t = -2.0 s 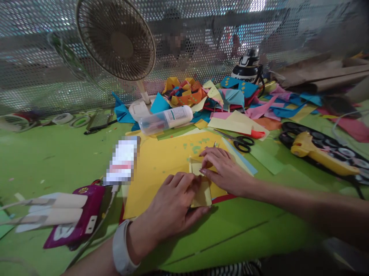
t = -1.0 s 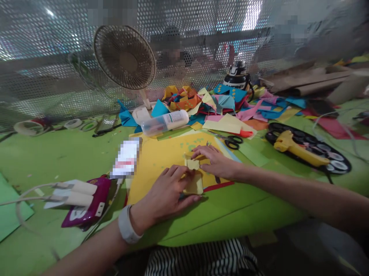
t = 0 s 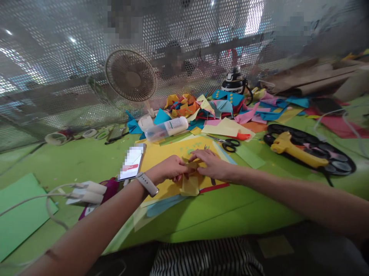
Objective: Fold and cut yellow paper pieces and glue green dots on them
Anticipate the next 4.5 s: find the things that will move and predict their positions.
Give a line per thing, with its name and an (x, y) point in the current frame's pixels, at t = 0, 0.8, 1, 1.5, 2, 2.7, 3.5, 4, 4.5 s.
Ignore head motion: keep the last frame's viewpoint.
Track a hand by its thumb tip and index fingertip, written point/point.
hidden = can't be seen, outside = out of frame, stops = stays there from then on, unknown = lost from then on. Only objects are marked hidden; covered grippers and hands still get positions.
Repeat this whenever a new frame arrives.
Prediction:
left hand: (198, 171)/(188, 179) (194, 177)/(181, 188) (188, 177)/(176, 186) (180, 161)/(178, 165) (170, 164)/(168, 169) (183, 183)/(186, 176) (185, 183)/(186, 182) (185, 181)/(189, 179) (184, 182)/(190, 176)
right hand: (200, 169)/(190, 163) (200, 169)/(191, 164) (200, 170)/(191, 164) (194, 168)/(194, 164) (192, 161)/(191, 161) (193, 173)/(187, 163) (195, 173)/(187, 165) (194, 178)/(190, 167) (195, 173)/(193, 171)

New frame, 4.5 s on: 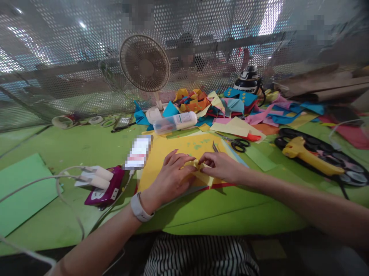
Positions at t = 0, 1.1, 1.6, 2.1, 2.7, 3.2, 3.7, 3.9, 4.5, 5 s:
left hand: (191, 176)/(198, 170) (196, 186)/(199, 183) (195, 186)/(201, 182) (194, 187)/(203, 180) (192, 187)/(201, 179) (191, 187)/(199, 179) (191, 184)/(199, 177) (191, 184)/(199, 177) (200, 190)/(199, 185) (202, 191)/(203, 179)
right hand: (203, 168)/(200, 165) (206, 173)/(206, 170) (206, 174)/(206, 177) (212, 176)/(208, 179) (211, 175)/(206, 177) (210, 171)/(203, 172) (209, 180)/(206, 178) (210, 180)/(206, 179) (210, 179)/(206, 180) (215, 175)/(207, 175)

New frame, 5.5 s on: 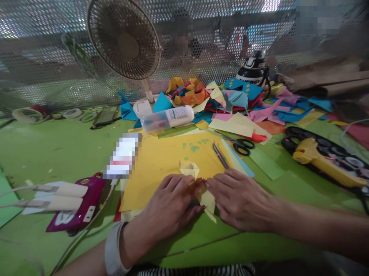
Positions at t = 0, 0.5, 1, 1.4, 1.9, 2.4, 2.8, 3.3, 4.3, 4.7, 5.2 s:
folded pale yellow paper: (199, 186) (199, 184) (198, 184) (198, 185) (198, 186) (196, 185) (195, 192) stops
left hand: (201, 209)/(204, 185) (198, 206)/(201, 187) (198, 205)/(199, 191) (196, 195)/(192, 187) (208, 190)/(191, 199) (194, 188)/(181, 201) (189, 193)/(191, 186) (185, 204)/(192, 196) (184, 203)/(190, 193) (182, 200)/(188, 192) (184, 203)/(191, 194)
right hand: (216, 205)/(209, 193) (219, 200)/(211, 191) (202, 188)/(213, 188) (204, 188)/(215, 185) (207, 188)/(215, 186) (206, 189)/(215, 187) (200, 192)/(209, 197) (195, 185)/(197, 182) (194, 178)/(197, 178) (195, 178)/(196, 177) (194, 179)/(192, 169)

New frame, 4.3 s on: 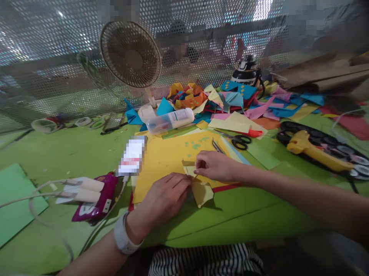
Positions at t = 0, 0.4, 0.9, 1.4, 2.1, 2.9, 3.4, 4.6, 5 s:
folded pale yellow paper: (198, 183) (198, 183) (198, 183) (199, 182) (198, 181) (197, 181) (198, 181) (186, 158) (187, 153)
left hand: (189, 192)/(194, 184) (187, 190)/(192, 184) (189, 192)/(194, 186) (190, 195)/(191, 191) (192, 196)/(194, 191) (202, 178)/(187, 190) (199, 183)/(187, 196) (174, 145)/(187, 148) (178, 150)/(192, 155)
right hand: (196, 171)/(200, 171) (198, 171)/(199, 170) (197, 172)/(195, 164) (202, 173)/(197, 165) (202, 171)/(196, 163) (201, 172)/(195, 164) (202, 172)/(194, 164) (204, 147)/(205, 149) (207, 145)/(209, 147)

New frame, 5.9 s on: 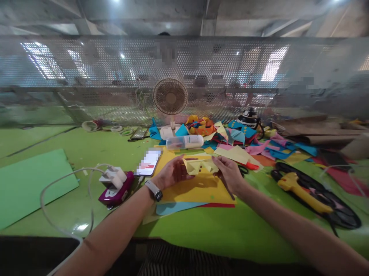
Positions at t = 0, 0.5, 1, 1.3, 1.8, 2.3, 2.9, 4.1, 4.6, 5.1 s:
folded pale yellow paper: (199, 165) (198, 166) (199, 161) (198, 161) (201, 184) (203, 163) (197, 168) (192, 164) (193, 163) (186, 155)
left hand: (185, 157)/(195, 160) (191, 160)/(195, 164) (190, 160)/(193, 158) (188, 158)/(190, 155) (198, 181)/(202, 156) (200, 171)/(202, 167) (192, 177)/(192, 176) (184, 162)/(184, 159) (183, 161)/(182, 157) (178, 153)/(176, 158)
right hand: (215, 159)/(213, 165) (210, 163)/(209, 167) (210, 169)/(206, 168) (211, 171)/(203, 166) (207, 171)/(207, 173) (214, 161)/(212, 165) (204, 176)/(203, 172) (230, 148)/(228, 148) (221, 167)/(228, 170) (226, 184)/(229, 185)

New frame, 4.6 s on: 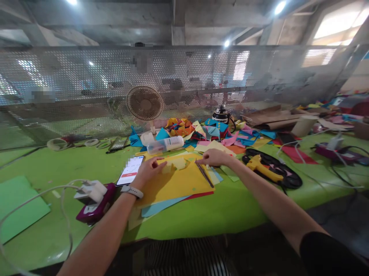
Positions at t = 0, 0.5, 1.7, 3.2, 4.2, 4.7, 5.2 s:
folded pale yellow paper: (174, 164) (166, 158) (165, 163) (168, 161) hidden hidden hidden
narrow green paper strip: hidden hidden (202, 152) (202, 151) (184, 159) (184, 166) (181, 165)
left hand: (164, 163)/(163, 161) (158, 158)/(157, 163) (157, 159)/(158, 161) (159, 157)/(161, 152) (184, 169)/(186, 168) (185, 172)/(186, 176) (183, 172)/(183, 176)
right hand: (199, 163)/(207, 165) (205, 177)/(208, 177) (207, 156)/(206, 153) (202, 153)/(201, 153) (186, 162)/(186, 161) (185, 165)/(185, 165) (190, 162)/(188, 160)

